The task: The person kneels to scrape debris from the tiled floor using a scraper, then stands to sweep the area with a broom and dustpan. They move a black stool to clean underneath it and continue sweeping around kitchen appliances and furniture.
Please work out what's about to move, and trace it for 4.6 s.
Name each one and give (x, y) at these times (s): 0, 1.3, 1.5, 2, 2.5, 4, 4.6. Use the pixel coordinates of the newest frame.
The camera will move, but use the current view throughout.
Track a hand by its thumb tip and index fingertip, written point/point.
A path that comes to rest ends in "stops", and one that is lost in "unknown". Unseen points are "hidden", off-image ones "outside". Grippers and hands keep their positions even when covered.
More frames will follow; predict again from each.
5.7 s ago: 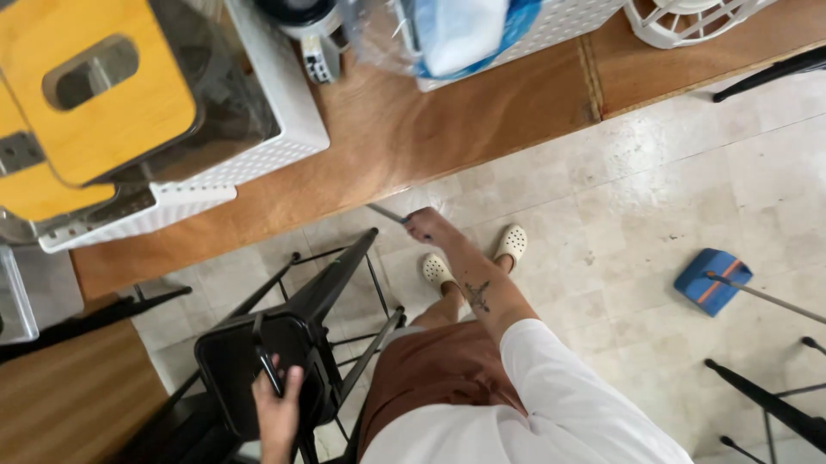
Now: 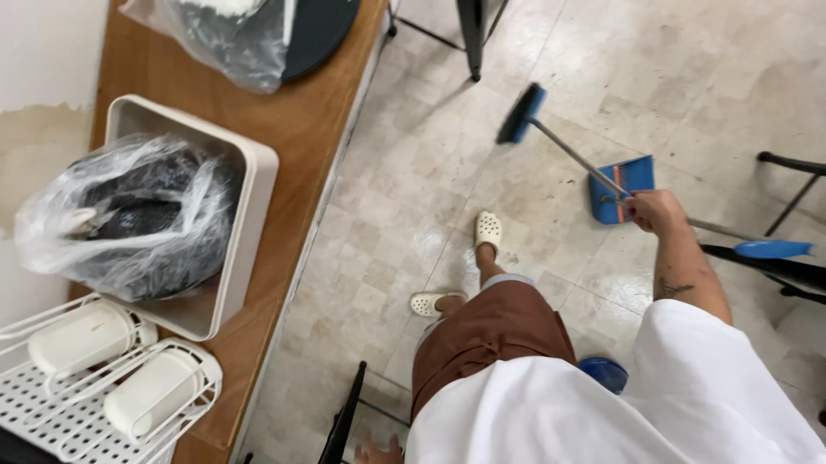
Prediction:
blue broom with metal handle: (574, 156) (634, 169) (604, 191) (629, 171) (539, 123) (724, 58) (696, 95)
black metal stool with low backrest: (348, 423) (362, 406) hidden hidden hidden hidden hidden
black metal stool with low backrest: (467, 26) (467, 26) (467, 26) (467, 26) (467, 26) outside (457, 125)
left hand: (396, 435)/(371, 437) (395, 394)/(384, 389) (402, 357)/(377, 349) (406, 320)/(388, 307) (440, 124)/(421, 108) (476, 88)/(470, 99) (513, 237)/(489, 267)
right hand: (619, 197)/(621, 196) (684, 217)/(671, 219) (637, 256)/(627, 256) (678, 216)/(670, 214) (597, 174)/(597, 170) (806, 92)/(792, 94) (764, 135)/(752, 136)

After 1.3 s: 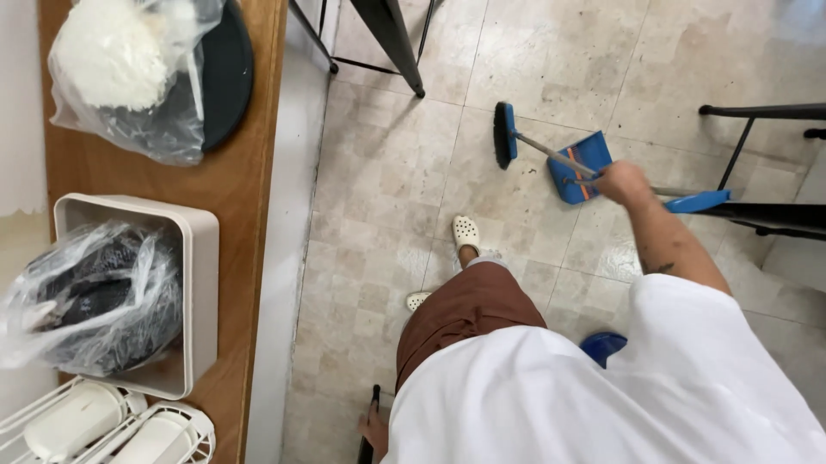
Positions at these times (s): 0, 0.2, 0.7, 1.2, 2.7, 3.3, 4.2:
blue broom with metal handle: (549, 152) (518, 179) (547, 154) (452, 129) (597, 39) (581, 76) (586, 72)
black metal stool with low backrest: (381, 32) (381, 32) (381, 32) (381, 32) (364, 23) (378, 160) (392, 179)
left hand: (388, 409)/(377, 406) (381, 371)/(358, 368) (374, 335)/(357, 327) (359, 151)/(340, 139) (374, 114)/(371, 126) (436, 239)/(421, 271) (427, 165)/(395, 168)
right hand: (600, 186)/(592, 189) (560, 231)/(553, 233) (597, 186)/(592, 185) (511, 164)/(513, 160) (668, 55)/(663, 59) (644, 99)/(638, 102) (665, 94)/(661, 92)

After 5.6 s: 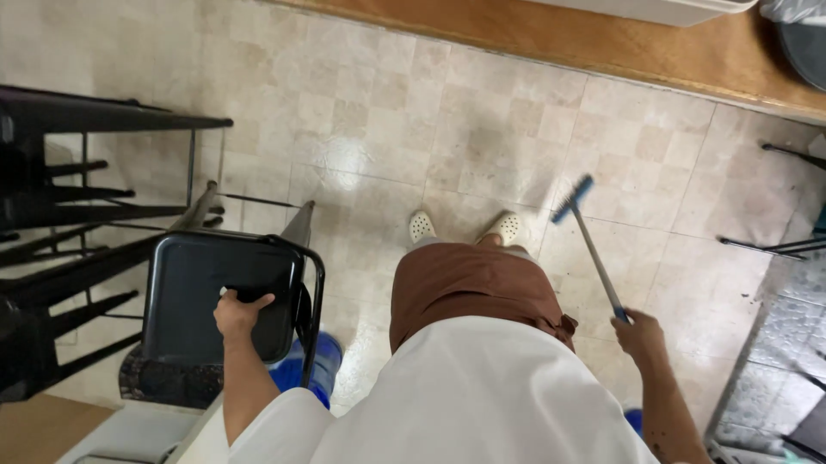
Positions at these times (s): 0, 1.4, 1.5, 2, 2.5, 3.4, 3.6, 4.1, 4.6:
blue broom with metal handle: (595, 255) (569, 215) (550, 210) (667, 277) (730, 286) (739, 188) (740, 237) (762, 346) (709, 241)
black metal stool with low backrest: (222, 299) (222, 233) (244, 218) stops
left hand: (273, 296)/(242, 298) (296, 243)/(253, 223) (342, 216)/(309, 181) (791, 168)/outside outside outside outside outside outside
right hand: (617, 321)/(619, 317) (596, 276)/(589, 266) (572, 231)/(605, 221) (663, 334)/(654, 326) (716, 349)/(707, 340) (730, 223)/(724, 221) (733, 306)/(728, 305) (750, 398)/(737, 391) (693, 306)/(681, 293)

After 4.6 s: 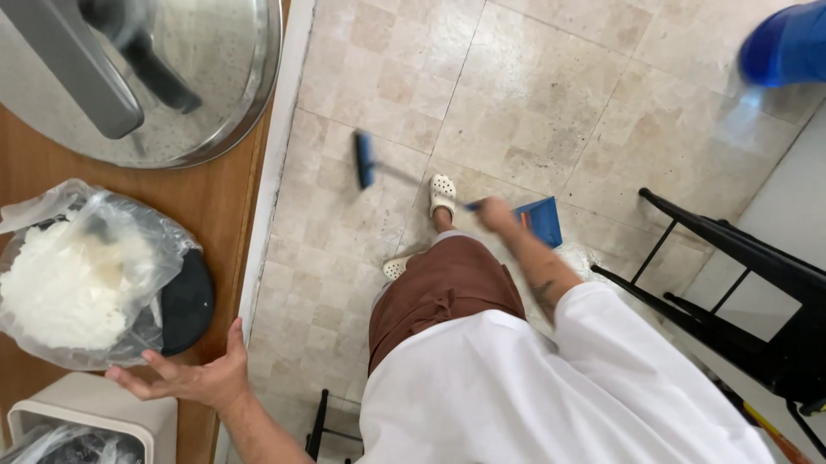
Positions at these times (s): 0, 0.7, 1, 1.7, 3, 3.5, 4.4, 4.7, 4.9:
blue broom with metal handle: (413, 182) (430, 168) (339, 143) (582, 41) outside outside outside outside outside
left hand: (237, 322)/(143, 355) (231, 315)/(134, 344) (220, 323)/(134, 335) (212, 180)/(70, 163) outside outside outside outside outside
right hand: (482, 217)/(469, 215) (506, 211)/(505, 197) (391, 154)/(392, 152) (601, 102)/(606, 100) outside outside outside outside outside

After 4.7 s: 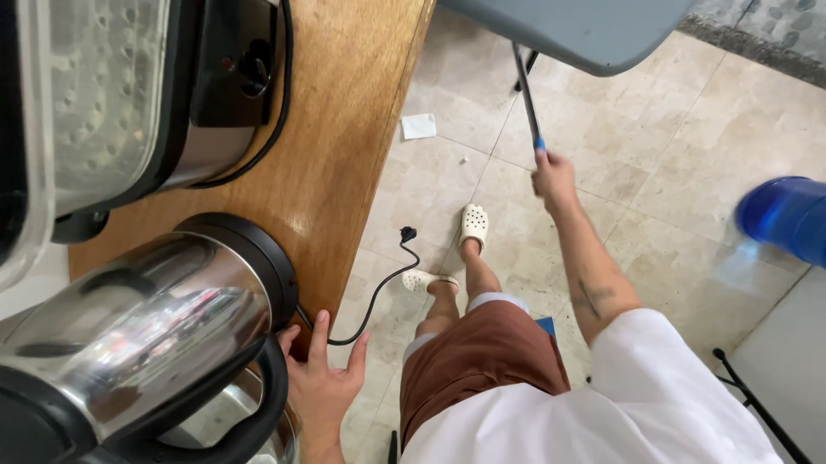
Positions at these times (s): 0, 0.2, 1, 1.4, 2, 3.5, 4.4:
blue broom with metal handle: (527, 93) (515, 87) (477, 120) (469, 111) (444, 150) hidden (423, 93)
right hand: (538, 156)/(531, 163) (518, 132)/(511, 138) (482, 200)/(475, 213) (471, 129)/(464, 121) (424, 206)/(413, 211) (413, 103)/(410, 112) (417, 102)/(423, 108)

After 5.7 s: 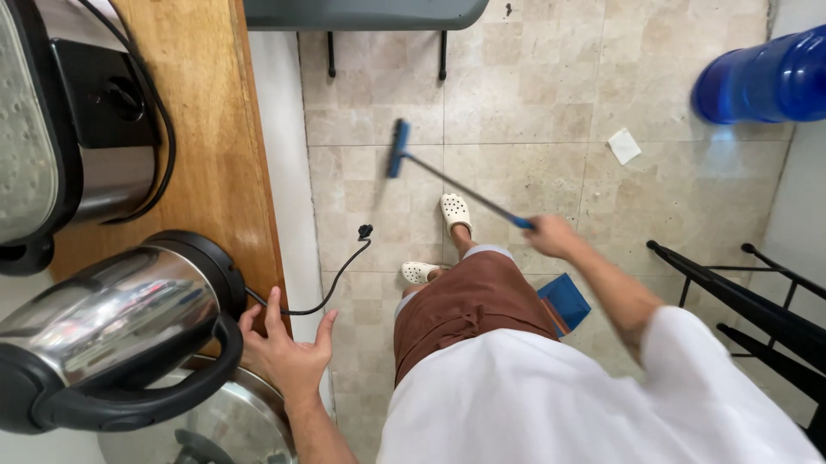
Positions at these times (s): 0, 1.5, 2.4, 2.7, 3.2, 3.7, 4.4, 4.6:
blue broom with metal handle: (458, 187) (394, 126) (552, 90) outside (604, 85) (692, 89) (611, 34) outside
left hand: (333, 309)/(274, 291) (333, 301)/(269, 280) (347, 322)/(284, 304) (349, 286)/(291, 267) (359, 291)/(305, 291) (514, 188)/(488, 158) (470, 143)/(446, 107) (480, 91)/(468, 48)
right hand: (530, 231)/(525, 231) (389, 183)/(383, 182) (557, 169)/(549, 169) (550, 59)/(547, 64) (666, 153)/(655, 151) (748, 177)/(731, 163) (663, 90)/(654, 89) (648, 40)/(641, 50)

